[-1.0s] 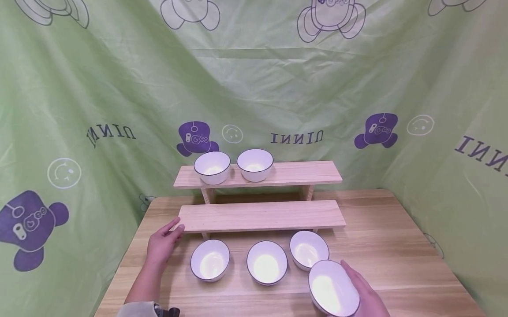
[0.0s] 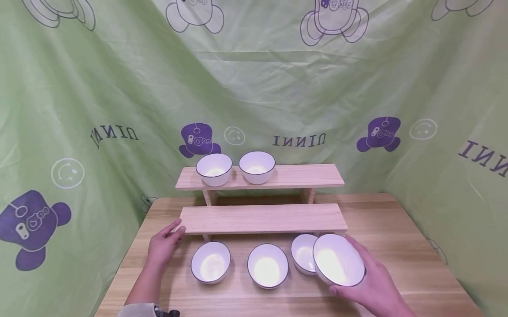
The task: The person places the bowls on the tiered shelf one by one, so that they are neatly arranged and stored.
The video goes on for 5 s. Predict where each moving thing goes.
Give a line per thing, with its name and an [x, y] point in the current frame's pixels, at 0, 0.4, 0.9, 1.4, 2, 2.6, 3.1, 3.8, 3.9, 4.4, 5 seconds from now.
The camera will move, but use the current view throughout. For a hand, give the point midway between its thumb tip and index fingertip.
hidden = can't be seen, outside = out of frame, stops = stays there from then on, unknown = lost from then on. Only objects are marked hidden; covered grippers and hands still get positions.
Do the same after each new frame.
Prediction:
white bowl with dark rim: [338, 262] [337, 250] [335, 237] [333, 225] [331, 205] [326, 188] [319, 181] [311, 172] [310, 171] [305, 166] [303, 166]
right hand: [339, 264] [339, 251] [337, 237] [336, 224] [335, 205] [330, 188] [323, 179] [315, 171] [314, 170] [308, 164] [308, 162]

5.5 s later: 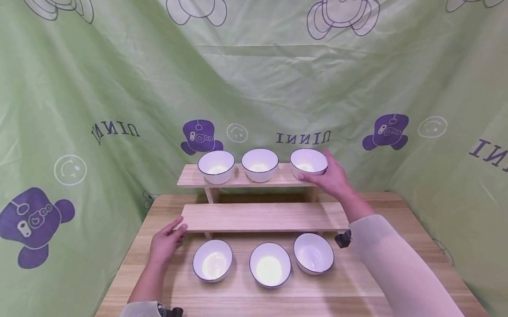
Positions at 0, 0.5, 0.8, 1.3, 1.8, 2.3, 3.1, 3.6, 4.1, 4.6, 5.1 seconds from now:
right hand: [315, 161] [320, 163] [322, 165] [325, 169] [330, 173] [332, 181] [331, 199] [331, 210] [331, 220] [329, 231] [326, 240]

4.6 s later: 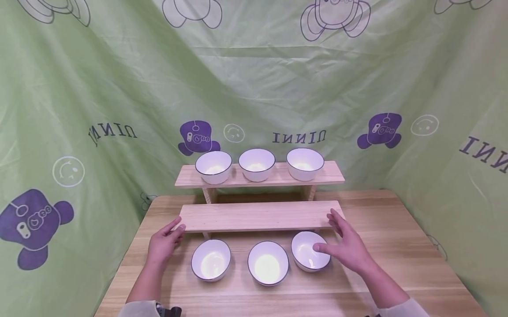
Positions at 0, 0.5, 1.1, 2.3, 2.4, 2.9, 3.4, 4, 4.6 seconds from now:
white bowl with dark rim: [310, 252] [310, 252] [310, 252] [310, 251] [310, 251] [311, 251] [313, 250] [317, 240] [316, 232]
right hand: [325, 228] [322, 237] [318, 245] [313, 254] [313, 253] [314, 253] [316, 251] [320, 242] [320, 233]

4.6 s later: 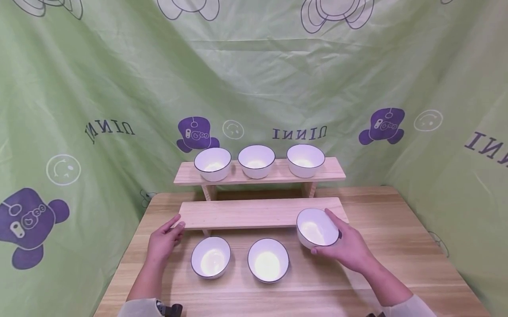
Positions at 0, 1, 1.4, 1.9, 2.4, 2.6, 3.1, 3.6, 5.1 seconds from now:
white bowl with dark rim: [317, 229] [311, 214] [308, 209] stops
right hand: [321, 230] [315, 213] [313, 209] [311, 206] [312, 208] [313, 209] [321, 220] [320, 231] [288, 258]

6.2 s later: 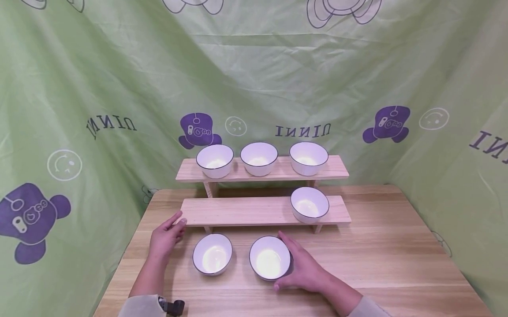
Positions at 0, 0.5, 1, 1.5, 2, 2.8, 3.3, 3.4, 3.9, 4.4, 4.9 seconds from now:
white bowl with dark rim: [270, 258] [270, 258] [269, 256] [273, 239] [269, 225] [264, 214] [261, 207] stops
right hand: [278, 259] [274, 261] [274, 258] [277, 242] [273, 228] unknown

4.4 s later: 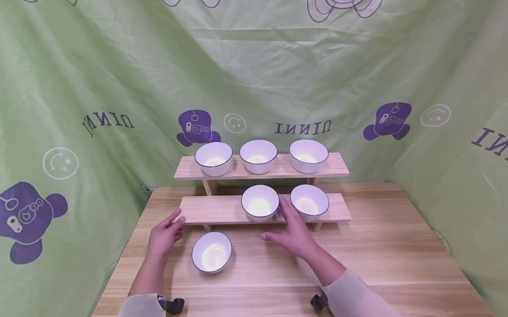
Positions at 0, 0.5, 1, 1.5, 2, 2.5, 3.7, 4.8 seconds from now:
left hand: [181, 213] [180, 214] [180, 214] [181, 214] [181, 214] [181, 214] [180, 219] [205, 245]
right hand: [271, 215] [277, 230] [292, 232] [306, 233] [324, 226] [338, 215] [337, 207] [338, 208]

